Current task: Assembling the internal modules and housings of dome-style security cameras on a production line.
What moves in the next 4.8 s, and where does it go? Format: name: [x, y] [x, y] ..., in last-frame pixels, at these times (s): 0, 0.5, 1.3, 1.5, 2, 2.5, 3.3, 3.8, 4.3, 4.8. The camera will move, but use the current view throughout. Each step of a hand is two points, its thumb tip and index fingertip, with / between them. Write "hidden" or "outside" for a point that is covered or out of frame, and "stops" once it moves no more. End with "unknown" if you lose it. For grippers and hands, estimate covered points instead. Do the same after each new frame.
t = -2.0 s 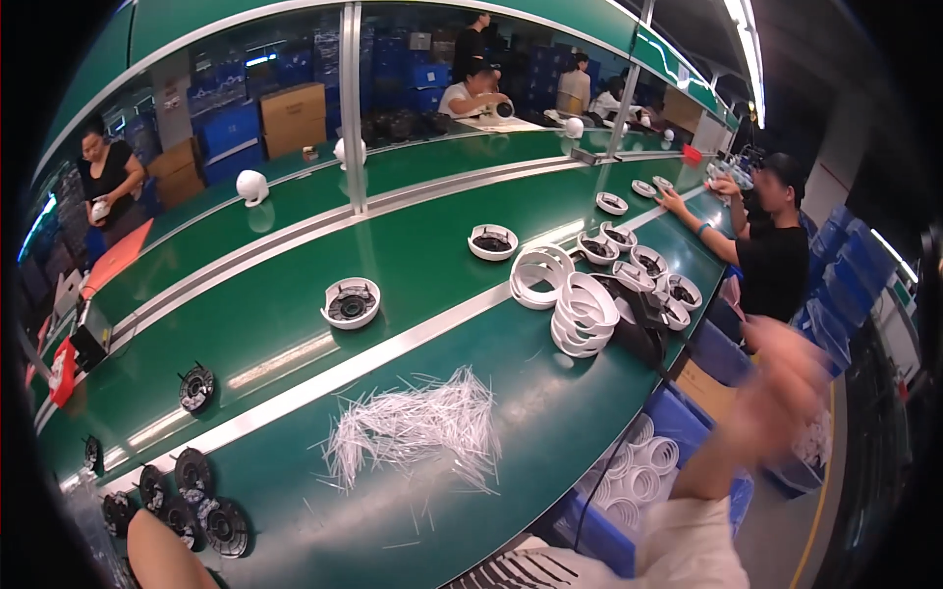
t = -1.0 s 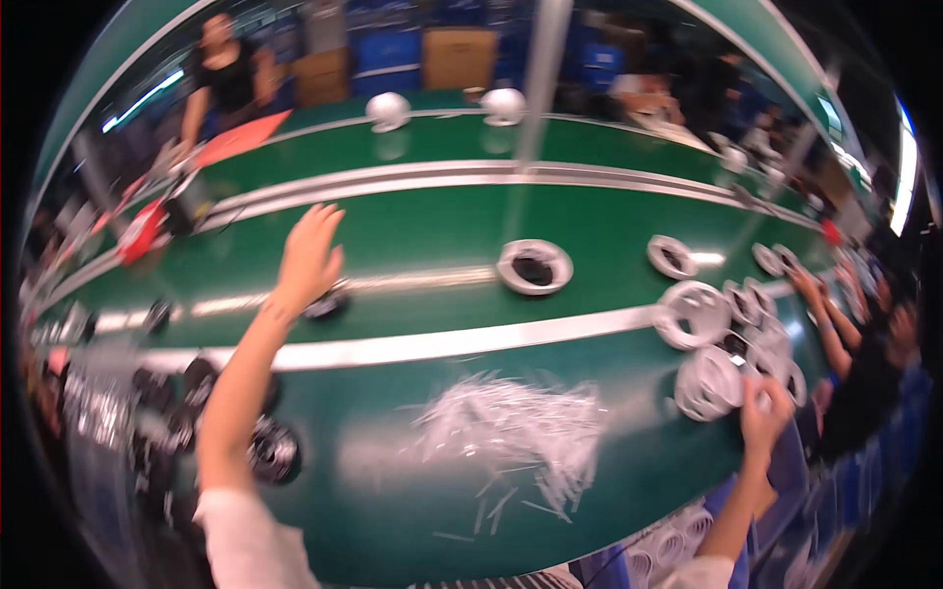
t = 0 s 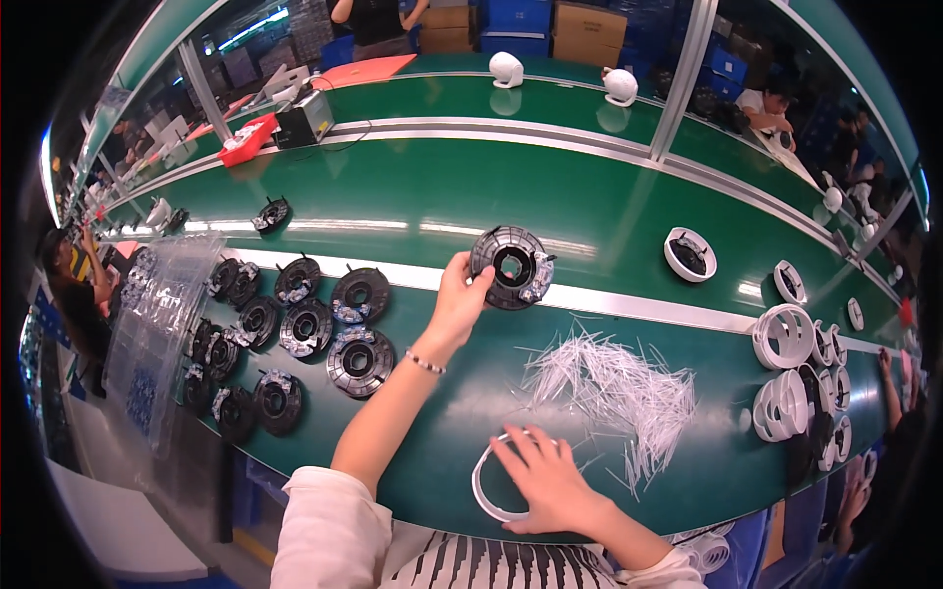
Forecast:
black disc module with circuit board: [511, 268] [576, 359] [552, 362] [552, 366] [573, 368] [620, 310] [565, 230] stops
white plastic housing ring: [513, 477] [587, 365] [566, 362] [560, 365] [564, 370] [603, 307] [567, 230] stops
black disc module with circuit board: [359, 296] [359, 296] [359, 296] [359, 296] [359, 296] [359, 296] [359, 296] [357, 300] [400, 332] [459, 395]
white plastic housing ring: [791, 403] [791, 403] [791, 403] [791, 403] [791, 403] [791, 403] [793, 409] [712, 440] [510, 487] [579, 400]
left hand: [490, 267]/[488, 259] [540, 373]/[569, 342] [521, 330]/[562, 339] [523, 335]/[564, 343] [509, 328]/[568, 341] [541, 275]/[576, 277] [460, 196]/[454, 179] [365, 297]/[369, 265] [418, 314]/[414, 292] [481, 378]/[472, 357]
right hand: [515, 518]/[504, 438] [554, 386]/[625, 334] [541, 412]/[602, 325] [532, 419]/[596, 328] [526, 429]/[590, 328] [642, 390]/[699, 348] [789, 442]/[799, 428] [685, 486]/[699, 475] [502, 531]/[499, 480] [552, 449]/[615, 356]

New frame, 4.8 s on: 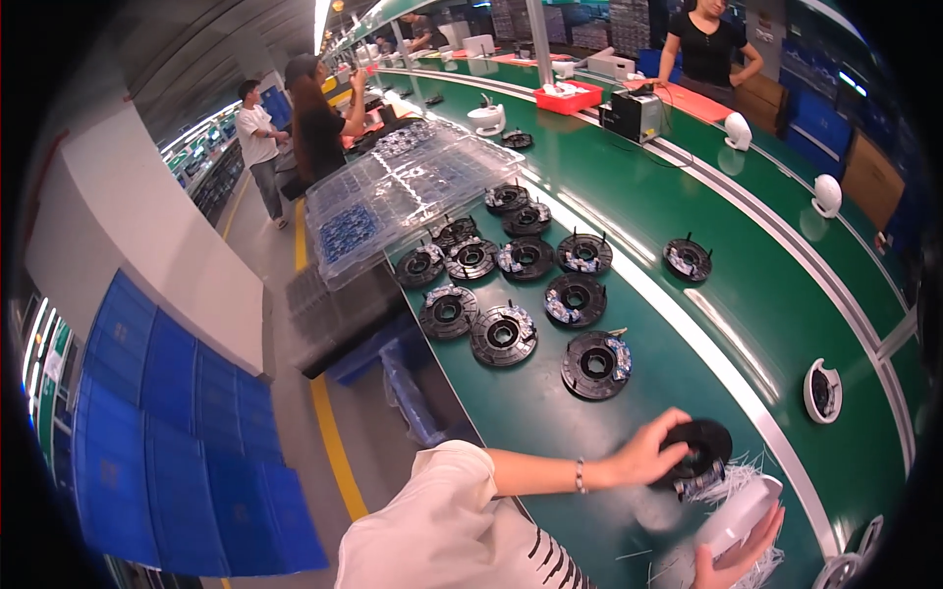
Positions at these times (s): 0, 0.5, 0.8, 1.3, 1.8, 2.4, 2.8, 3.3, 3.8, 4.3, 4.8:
black disc module with circuit board: [694, 456] [683, 512] [696, 514] [719, 522] [730, 504] [730, 495] [768, 507] [806, 445] [803, 576] stops
white plastic housing ring: [740, 520] [703, 514] [708, 515] [713, 531] [709, 506] [704, 494] [738, 496] [783, 422] [765, 563] [760, 568] [761, 571]
left hand: [685, 449]/[692, 429] [710, 451]/[726, 494] [719, 462]/[730, 492] [707, 472]/[733, 482] [703, 447]/[731, 476] [702, 471]/[728, 470] [744, 458]/[759, 467] [802, 398]/[806, 407] [798, 544]/[799, 537] [797, 543]/[793, 541] [799, 549]/[796, 544]
right hand: [692, 541]/[779, 506] [663, 530]/[755, 497] [662, 534]/[760, 495] [654, 567]/[762, 499] [665, 551]/[769, 479] [654, 517]/[757, 480] [691, 517]/[783, 508] unknown

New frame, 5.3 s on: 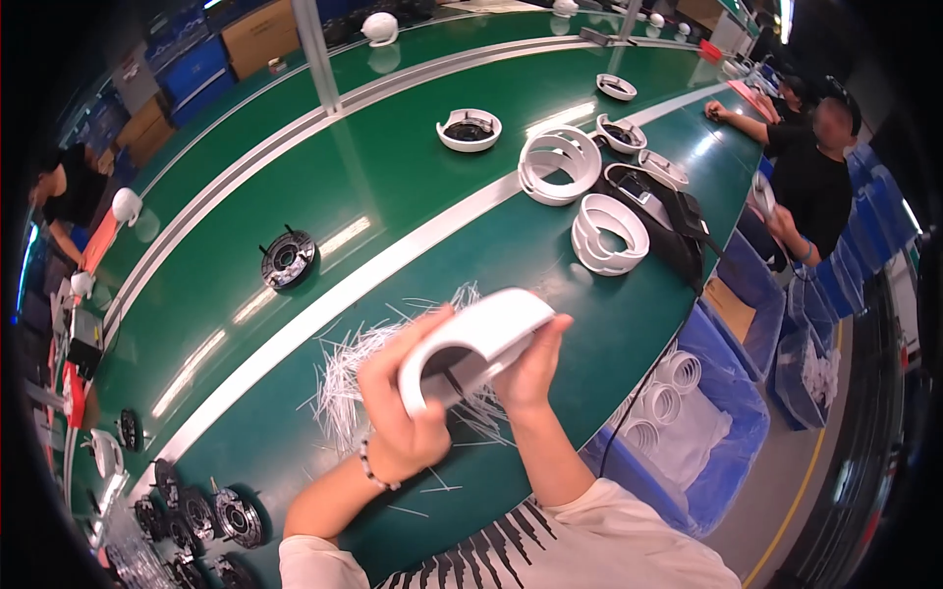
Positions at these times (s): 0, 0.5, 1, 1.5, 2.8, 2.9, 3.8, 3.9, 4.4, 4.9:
black disc module with circuit board: [460, 368] [538, 428] [491, 355] [447, 374] [226, 266] stops
white plastic housing ring: [476, 348] [571, 436] [498, 361] [453, 370] [227, 265] stops
black disc module with circuit board: [287, 259] [287, 259] [287, 259] [287, 259] [287, 259] [287, 259] [288, 299] [247, 342] [235, 379] [232, 378]
white plastic housing ring: [613, 228] [613, 228] [613, 228] [613, 228] [627, 235] [627, 237] [435, 490] [429, 505] [411, 528] [411, 520]
left hand: [439, 402]/[410, 324] [503, 498]/[476, 492] [453, 380]/[433, 320] [484, 404]/[465, 344] [275, 198]/[266, 205] [293, 180]/[285, 177] [275, 308]/[260, 284] [241, 358]/[219, 336] [238, 401]/[218, 383] [239, 405]/[218, 392]
right hand: [563, 316]/[497, 306] [631, 383]/[515, 372] [548, 314]/[519, 306] [505, 377]/[494, 327] [630, 274]/[639, 261] [631, 274]/[642, 262] [439, 551]/[424, 547] [413, 554]/[418, 547] [437, 561]/[372, 505] [456, 549]/[377, 513]

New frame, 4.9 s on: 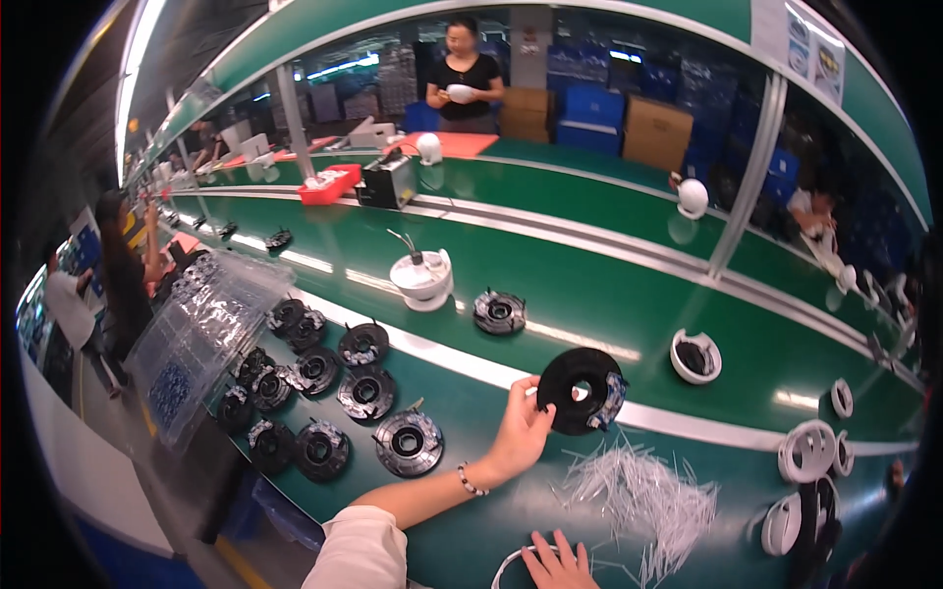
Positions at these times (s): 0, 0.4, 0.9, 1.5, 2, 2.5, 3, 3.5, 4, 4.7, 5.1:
black disc module with circuit board: [581, 390] [578, 392] [605, 487] [587, 494] [606, 472] [680, 475] [721, 395] [748, 382] stops
white plastic housing ring: [530, 574] [574, 529] [624, 494] [589, 497] [607, 473] [683, 475] [719, 394] [748, 382] stops
black disc module with circuit board: [500, 311] [500, 311] [500, 311] [500, 311] [500, 311] [500, 311] [500, 311] [500, 311] [656, 375] [670, 419] [681, 459]
white plastic housing ring: [785, 524] [785, 524] [785, 524] [785, 524] [785, 524] [785, 524] [787, 518] [799, 523] [608, 538] [553, 541] [664, 478]
left hand: [552, 405]/[542, 379] [555, 409]/[545, 377] [578, 480]/[618, 462] [586, 451]/[617, 471] [568, 420]/[617, 447] [619, 467]/[646, 454] [652, 339]/[667, 348] [643, 308]/[646, 291] [652, 361]/[638, 332] [622, 402]/[625, 384] [639, 484]/[639, 424]
right hand: outside/[532, 552] [571, 574]/[598, 500] [589, 523]/[662, 462] [553, 531]/[636, 466] [556, 523]/[632, 441] [599, 502]/[695, 464] [765, 518]/[795, 506] [788, 538]/[789, 542] [576, 575]/[588, 571] [537, 579]/[559, 512] [655, 499]/[710, 464]

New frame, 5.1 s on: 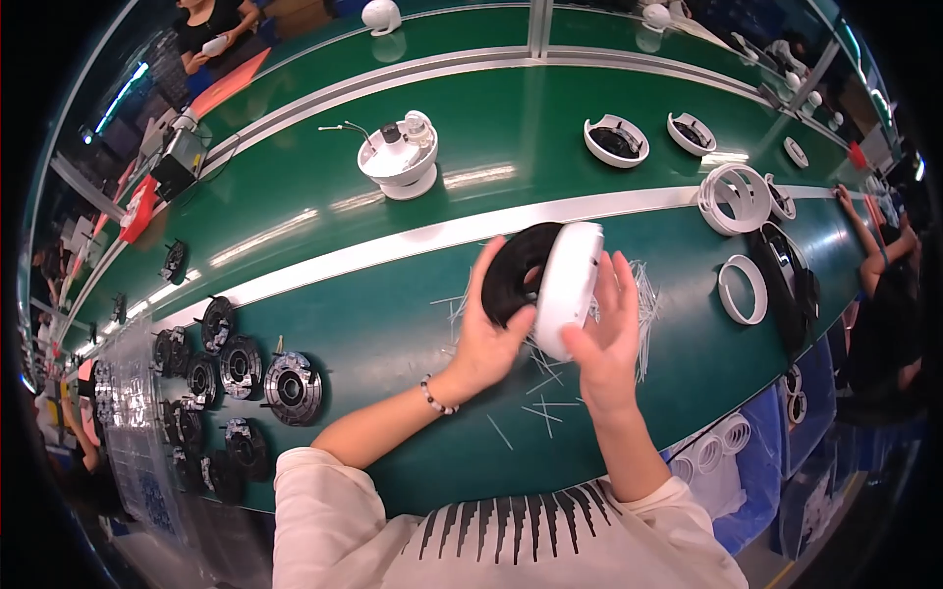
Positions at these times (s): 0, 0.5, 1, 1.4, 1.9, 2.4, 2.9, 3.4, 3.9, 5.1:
black disc module with circuit board: [525, 277] [507, 310] [507, 310] [507, 297] [392, 183] [397, 170] stops
white plastic housing ring: [569, 290] [521, 313] [505, 311] [539, 300] [401, 180] [400, 172] stops
black disc module with circuit board: [292, 389] [292, 389] [292, 389] [292, 389] [292, 389] [292, 389] [290, 394] [324, 379] [391, 376] [427, 391]
white plastic housing ring: [741, 290] [741, 290] [741, 290] [741, 290] [748, 292] [746, 295] [468, 467] [450, 453] [457, 372] [421, 395]
left hand: [539, 311]/[501, 239] [464, 257]/[528, 262] [432, 247]/[525, 257] [447, 284]/[506, 252] [352, 176]/[374, 170] [307, 216]/[316, 200] [287, 400]/[265, 371] [320, 381]/[280, 355] [392, 389]/[368, 362] [379, 353]/[456, 333]
right hand: [560, 328]/[620, 253] [499, 374]/[574, 252] [491, 376]/[543, 241] [470, 367]/[561, 257] [714, 324]/[730, 301] [731, 309]/[737, 313] [484, 510]/[506, 503] [493, 494]/[434, 415] [480, 426]/[510, 292] [464, 449]/[473, 329]

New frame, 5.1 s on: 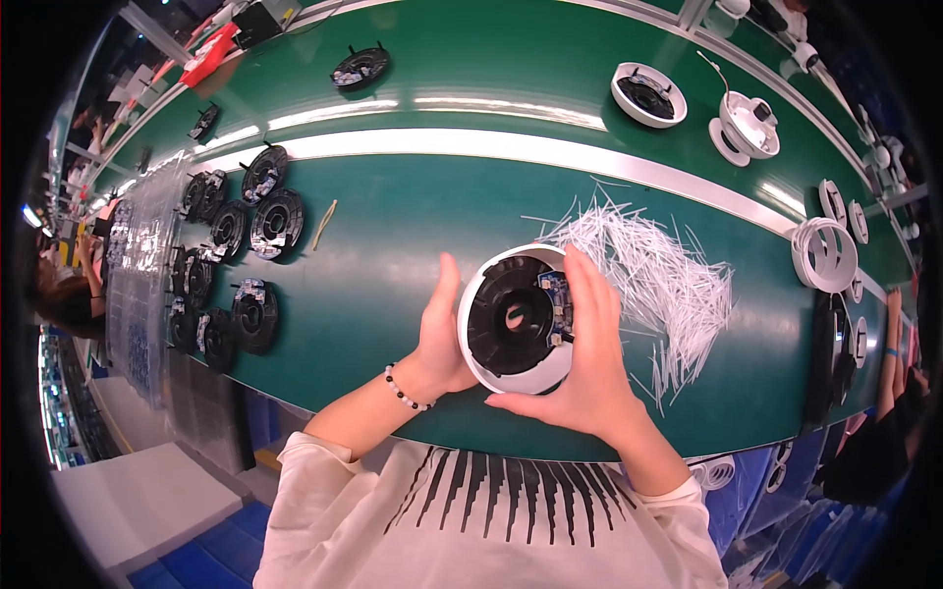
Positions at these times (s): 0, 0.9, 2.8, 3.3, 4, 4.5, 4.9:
black disc module with circuit board: [517, 315] [543, 164] [574, 85] stops
white plastic housing ring: [520, 320] [545, 159] [574, 85] stops
black disc module with circuit board: [359, 68] [359, 68] [361, 243] [315, 226] [313, 227] [353, 240] [364, 240]
white plastic housing ring: hidden hidden hidden [810, 280] [471, 372] [475, 353] [487, 324]
left hand: [448, 251]/[539, 259] [542, 122]/[561, 127] [402, 221]/[395, 200] [373, 222]/[352, 207] [370, 242]/[338, 216] [398, 261]/[362, 230] [402, 266]/[369, 234]
right hand: [504, 388]/[572, 260] [658, 353]/[753, 304] unknown

